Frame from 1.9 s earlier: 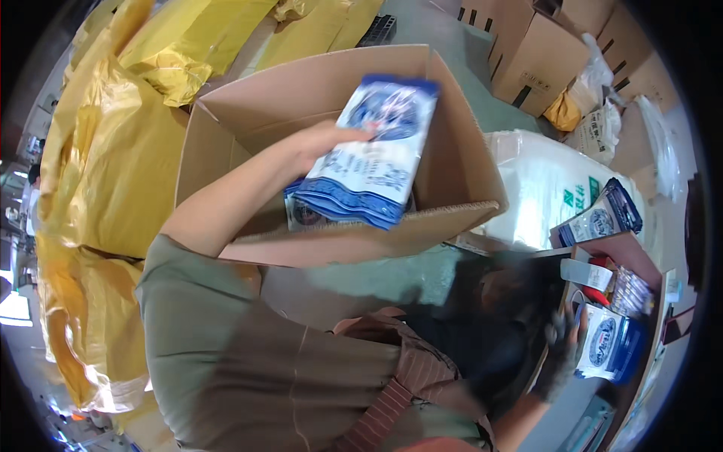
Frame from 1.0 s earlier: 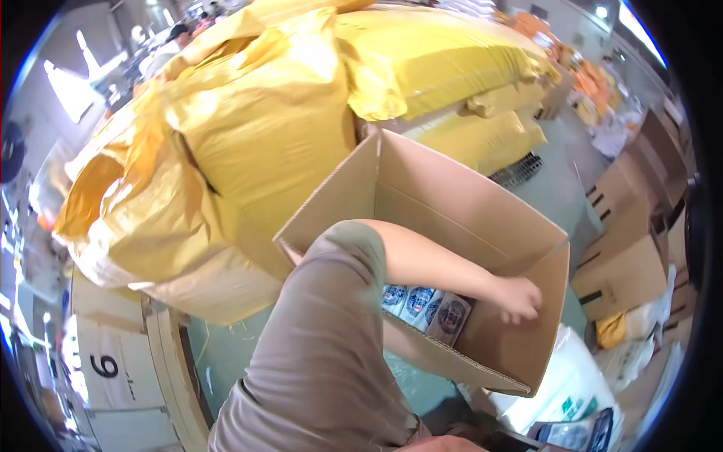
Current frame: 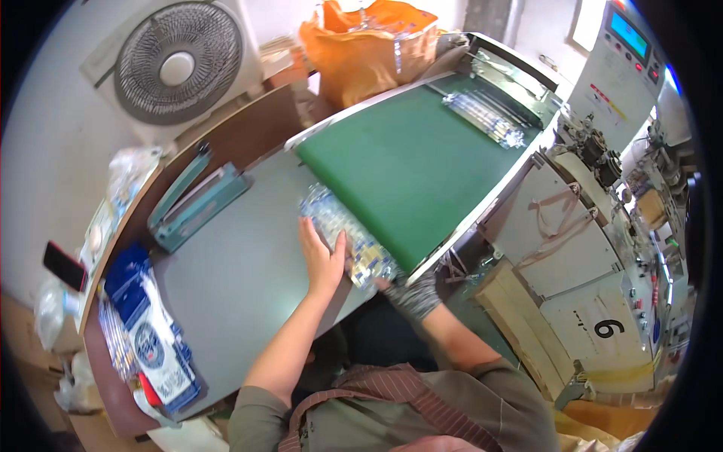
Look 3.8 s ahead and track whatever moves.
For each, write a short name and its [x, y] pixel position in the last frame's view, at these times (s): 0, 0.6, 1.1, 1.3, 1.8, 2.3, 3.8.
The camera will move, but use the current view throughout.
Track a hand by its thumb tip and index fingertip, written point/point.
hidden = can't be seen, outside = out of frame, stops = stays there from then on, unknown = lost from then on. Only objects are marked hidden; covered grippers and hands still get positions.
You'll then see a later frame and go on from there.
bundle of wrapped chopsticks: [348, 235] [253, 275] [183, 251] [189, 295] [199, 317] [227, 389] [258, 382]
blue-and-white printed bag: [152, 345] [152, 345] [152, 345] [152, 345] [152, 345] [152, 345] [208, 327]
left hand: [340, 238]/[305, 221] [250, 272]/[216, 269] [236, 285]/[180, 250] [252, 300]/[214, 261] [255, 319]/[230, 288] [292, 377]/[287, 358] [267, 325]/[260, 333]
right hand: [376, 281]/[388, 245] [289, 257]/[293, 238] [202, 276]/[206, 246] [201, 303]/[195, 261] [205, 332]/[191, 290] [248, 344]/[247, 337] [280, 327]/[280, 324]

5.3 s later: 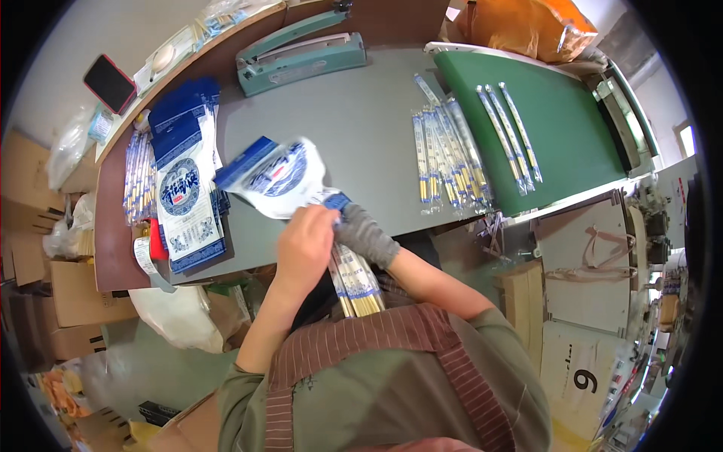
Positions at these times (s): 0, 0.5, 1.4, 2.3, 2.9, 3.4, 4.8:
bundle of wrapped chopsticks: [351, 271] [357, 284] [324, 232] hidden hidden hidden hidden
blue-and-white printed bag: [280, 177] [308, 199] [307, 207] [264, 157] [254, 160] stops
bundle of wrapped chopsticks: [450, 156] [450, 156] [450, 156] [447, 158] [362, 182] [360, 179] [342, 181]
single wrapped chopstick pair: [427, 90] [427, 90] [427, 90] [427, 90] [427, 90] [388, 97] [585, 239]
left hand: [320, 227]/[327, 216] [326, 277]/[336, 261] [252, 224]/[254, 211] [289, 225]/[297, 206] [317, 166]/[309, 138] [311, 177]/[295, 153] [145, 186]/[134, 176]
right hand: [324, 229]/[324, 215] [366, 256]/[375, 225] [346, 214]/[326, 189] [430, 149]/[456, 120] [406, 141]/[410, 126] [402, 138]/[415, 146] [591, 222]/[599, 213]

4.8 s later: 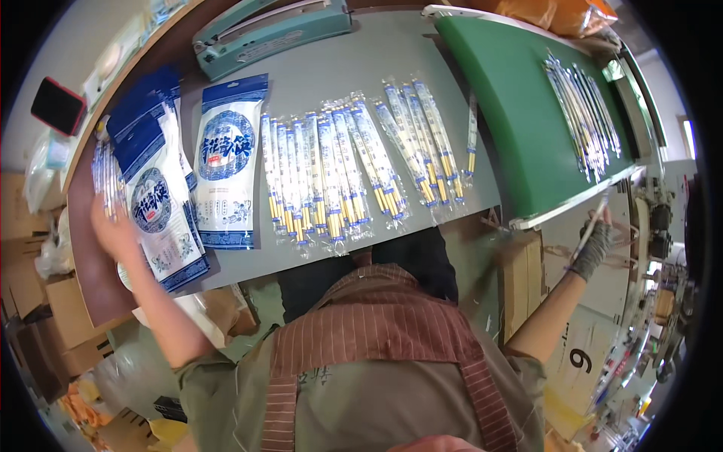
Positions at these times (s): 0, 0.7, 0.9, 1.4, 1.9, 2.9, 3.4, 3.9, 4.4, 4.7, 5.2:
bundle of wrapped chopsticks: [333, 169] [333, 169] [333, 169] [337, 163] [343, 164] [283, 166] [339, 264] [442, 271] [496, 309] [478, 307] [381, 256]
single wrapped chopstick pair: hidden hidden hidden [82, 214] [339, 184] hidden hidden hidden hidden hidden hidden
single wrapped chopstick pair: hidden hidden hidden hidden hidden hidden hidden [386, 128] [570, 233] [565, 213] hidden
left hand: [117, 203]/[103, 194] [103, 222]/[97, 228] [97, 222]/[95, 231] [91, 241]/[95, 247] [289, 190]/[265, 173] [321, 201]/[304, 153] [290, 237]/[297, 229] [405, 126]/[394, 114] [564, 239]/[562, 227] [553, 236]/[565, 215] [147, 260]/[136, 242]
right hand: [599, 216]/[607, 206] [452, 142]/[463, 126] [430, 135]/[449, 111] [399, 149]/[410, 115] [386, 140]/[396, 113] [279, 208]/[287, 104] [305, 234]/[302, 230] [457, 241]/[452, 236] [516, 310]/[512, 296] [498, 295]/[495, 288] [362, 204]/[365, 208]

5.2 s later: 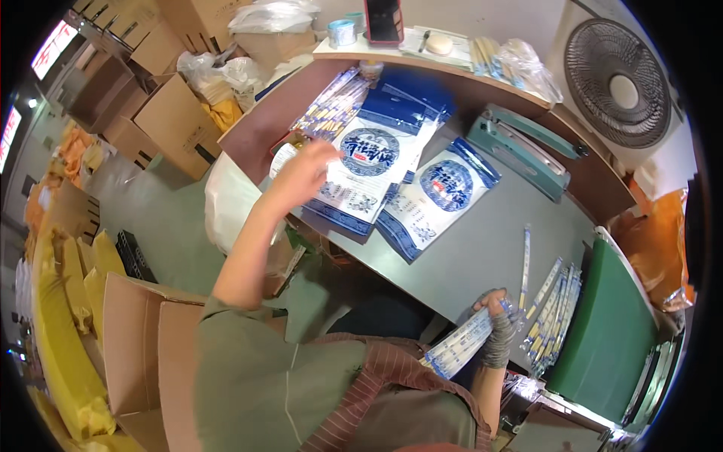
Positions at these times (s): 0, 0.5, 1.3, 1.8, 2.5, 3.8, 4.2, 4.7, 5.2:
bundle of wrapped chopsticks: [465, 341] [450, 323] [455, 337] [475, 365] [465, 363] [421, 357] [478, 296] hidden hidden
blue-and-white printed bag: [367, 156] [367, 152] [427, 211] [436, 217] [441, 226] [453, 247] [479, 229] [508, 214] [451, 201]
bundle of wrapped chopsticks: [554, 314] [554, 314] [554, 314] [554, 314] [554, 314] [554, 314] [554, 314] [554, 314] [555, 293]
bundle of wrapped chopsticks: hidden hidden [634, 372] [634, 372] [634, 372] [634, 372] [634, 372] [614, 350] [561, 334]
left hand: [328, 171]/[339, 154] [331, 216]/[340, 207] [465, 279]/[454, 272] [438, 293]/[444, 285] [423, 288]/[430, 282] [434, 333]/[440, 327] [475, 253]/[472, 251] [519, 223]/[526, 230] [521, 283]/[524, 246]
right hand: [496, 301]/[489, 306] [476, 278]/[471, 284] [480, 302]/[475, 305] [512, 332]/[504, 334] [492, 324]/[484, 322] [422, 345]/[453, 321] [490, 273]/[509, 255] [608, 354]/[627, 343] [537, 297]/[565, 287]

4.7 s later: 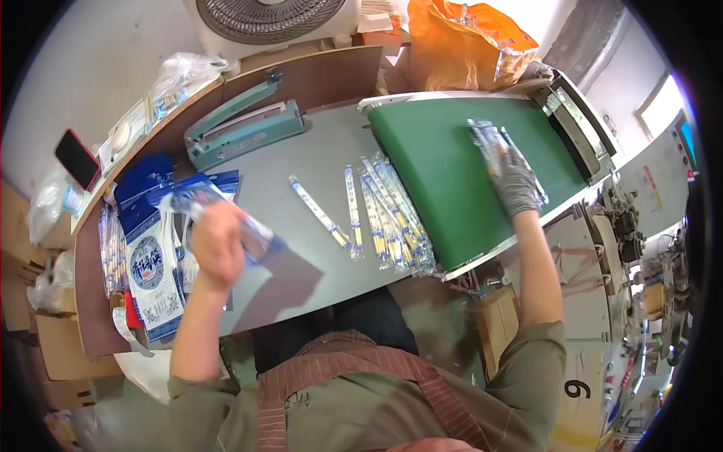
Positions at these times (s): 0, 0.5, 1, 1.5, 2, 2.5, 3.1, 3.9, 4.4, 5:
bundle of wrapped chopsticks: [392, 212] [373, 195] [343, 227] [288, 168] [325, 285] [338, 295] [325, 329] [293, 329] [309, 328] [332, 352]
blue-and-white printed bag: [149, 267] [149, 267] [149, 267] [149, 267] [149, 267] [149, 267] [149, 267] [145, 260] [265, 229] [275, 278]
bundle of wrapped chopsticks: [503, 158] [453, 191] stops
left hand: [232, 217]/[236, 219] [322, 228]/[302, 198] [338, 181]/[311, 173] [314, 227]/[270, 156] [335, 326]/[346, 311] [350, 338]/[359, 322] [324, 345]/[329, 329] [150, 293]/[151, 289] [307, 283]/[306, 272] [319, 342]/[325, 336]
right hand: [494, 171]/[503, 144] [362, 214]/[380, 179] [359, 199]/[380, 188] [281, 205]/[310, 143] [489, 179]/[502, 172] [530, 191]/[528, 193] [301, 290]/[302, 290] [269, 286]/[274, 288] [289, 290]/[288, 285] [335, 354]/[341, 331]

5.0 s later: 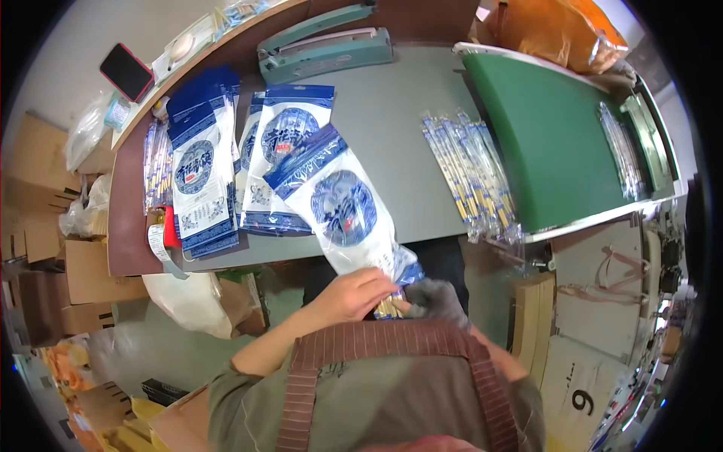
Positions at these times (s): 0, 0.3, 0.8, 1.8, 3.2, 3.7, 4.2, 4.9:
bundle of wrapped chopsticks: [391, 299] [381, 207] hidden hidden hidden hidden hidden hidden
blue-and-white printed bag: [345, 209] [361, 140] [333, 47] [332, 142] stops
bundle of wrapped chopsticks: [472, 175] [472, 175] [472, 175] [423, 146] [467, 114] [463, 157] [382, 264] [359, 266]
left hand: [383, 286]/[392, 281] [338, 177]/[361, 143] [284, 1]/outside [162, 178]/[152, 175] [416, 179]/[412, 141] [442, 218]/[409, 135] [244, 252]/[235, 227] [210, 215]/[207, 214]
right hand: [391, 302]/[402, 278] [419, 155]/[413, 118] outside [431, 177]/[450, 129] [428, 138]/[430, 127] [411, 183]/[438, 141] [365, 207]/[362, 208] [338, 211]/[341, 212]

